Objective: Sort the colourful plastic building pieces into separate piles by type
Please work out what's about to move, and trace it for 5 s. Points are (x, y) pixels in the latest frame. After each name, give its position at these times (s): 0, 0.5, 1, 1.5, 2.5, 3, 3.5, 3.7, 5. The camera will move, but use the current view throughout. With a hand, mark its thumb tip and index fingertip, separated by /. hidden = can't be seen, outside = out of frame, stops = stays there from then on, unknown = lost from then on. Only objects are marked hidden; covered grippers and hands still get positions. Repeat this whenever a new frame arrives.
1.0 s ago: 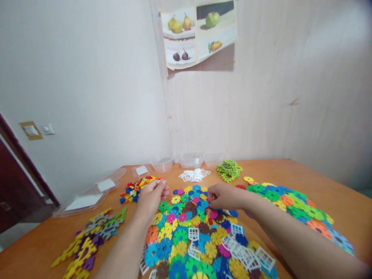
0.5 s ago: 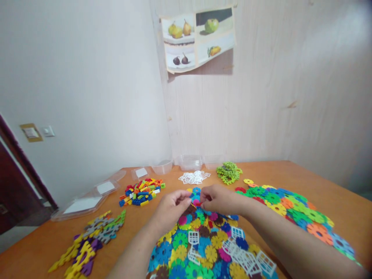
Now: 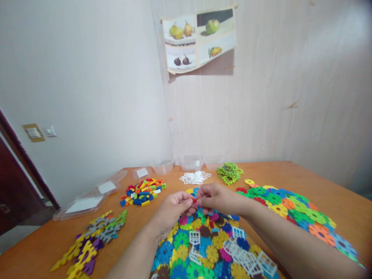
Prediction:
left hand: (194, 201)/(195, 202) (192, 195)/(192, 197) (191, 191)/(190, 196) (189, 189)/(188, 195) (130, 189)/(128, 190) (128, 190)/(128, 191) (140, 185)/(141, 188) (147, 182)/(149, 187) (131, 189)/(133, 190)
right hand: (199, 204)/(199, 205) (195, 197)/(196, 199) (190, 195)/(193, 200) (190, 192)/(193, 198) (178, 195)/(178, 193) (150, 185)/(152, 187) (144, 179)/(148, 187) (144, 181)/(151, 191) (152, 181)/(151, 189)

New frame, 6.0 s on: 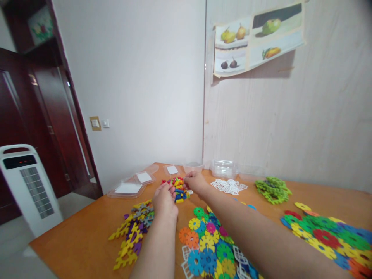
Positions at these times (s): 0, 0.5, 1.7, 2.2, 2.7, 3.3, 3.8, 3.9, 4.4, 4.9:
left hand: (171, 185)/(169, 183) (181, 186)/(178, 184) (163, 183)/(165, 183) (184, 181)/(185, 181) (224, 201)/(221, 204) (243, 225)/(244, 225) (240, 220)/(241, 222) (240, 218)/(241, 216) (242, 212)/(240, 210) (177, 188)/(175, 187)
right hand: (185, 182)/(185, 180) (182, 190)/(179, 188) (188, 180)/(188, 177) (258, 203)/(258, 207) (288, 235)/(289, 242) (252, 217)/(256, 220) (251, 217)/(254, 221) (249, 215)/(253, 222) (245, 213)/(249, 222) (250, 205)/(255, 215)

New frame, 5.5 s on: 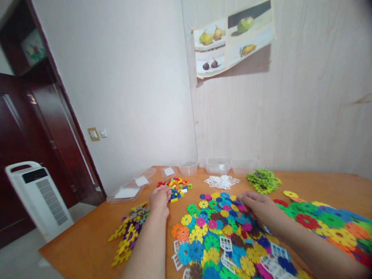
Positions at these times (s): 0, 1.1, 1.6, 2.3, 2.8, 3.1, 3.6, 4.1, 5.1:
white plastic window piece: hidden hidden outside outside (289, 272) (271, 257) (235, 189) hidden hidden
left hand: (170, 189)/(167, 187) (199, 190)/(198, 194) (212, 196)/(208, 201) (217, 199)/(213, 204) (219, 200)/(215, 207) (212, 199)/(210, 204) (209, 205)/(208, 204) (210, 207)/(208, 205) (211, 206)/(207, 210)
right hand: (238, 197)/(241, 205) (236, 209)/(241, 217) outside outside outside/(286, 272) (279, 258)/(284, 257) (236, 188)/(237, 189) unknown

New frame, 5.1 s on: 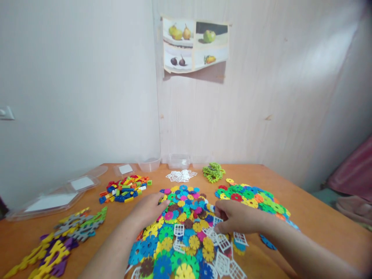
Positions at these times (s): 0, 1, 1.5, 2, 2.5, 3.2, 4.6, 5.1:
white plastic window piece: (218, 221) (209, 212) (202, 199) (186, 178) hidden hidden hidden hidden
white plastic window piece: (240, 238) (240, 238) (240, 238) (240, 238) (240, 238) (232, 237) (185, 176) hidden
right hand: (221, 231)/(222, 220) (212, 216)/(207, 210) (202, 198)/(202, 198) (183, 170)/(184, 171) (200, 196)/(203, 199) (241, 247)/(235, 234) (181, 170)/(182, 170) (204, 176)/(203, 173)

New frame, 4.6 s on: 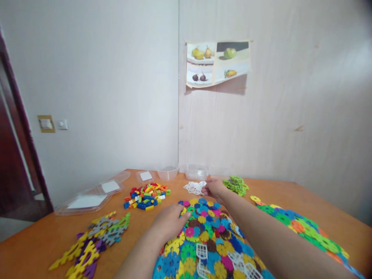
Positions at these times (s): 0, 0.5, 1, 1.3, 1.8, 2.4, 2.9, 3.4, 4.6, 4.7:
left hand: (190, 213)/(183, 220) (191, 214)/(186, 218) (191, 213)/(184, 222) (192, 212)/(187, 220) (199, 219)/(197, 213) (201, 228)/(203, 224) (202, 226)/(204, 219) (211, 223)/(216, 224) (149, 192)/(148, 188) (152, 189)/(151, 186)
right hand: (200, 181)/(200, 181) (226, 190)/(225, 186) (239, 224)/(236, 220) (243, 237)/(241, 229) (229, 232)/(224, 229) (223, 236)/(221, 234) (218, 231)/(219, 233) (212, 214)/(217, 226) (220, 208)/(224, 217) (218, 212)/(222, 219)

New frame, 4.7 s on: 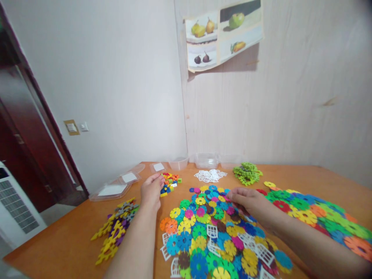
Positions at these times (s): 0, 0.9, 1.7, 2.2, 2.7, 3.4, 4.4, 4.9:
left hand: (163, 178)/(162, 175) (207, 194)/(208, 201) (219, 210)/(213, 208) (217, 205)/(216, 211) (218, 200)/(216, 211) (165, 180)/(162, 178) (177, 204)/(177, 203) (163, 183)/(161, 182)
right hand: (228, 197)/(232, 203) (229, 215)/(225, 212) (223, 196)/(223, 205) (220, 196)/(226, 210) (219, 197)/(224, 208) (226, 190)/(231, 203) (223, 194)/(228, 204) (222, 195)/(227, 203)

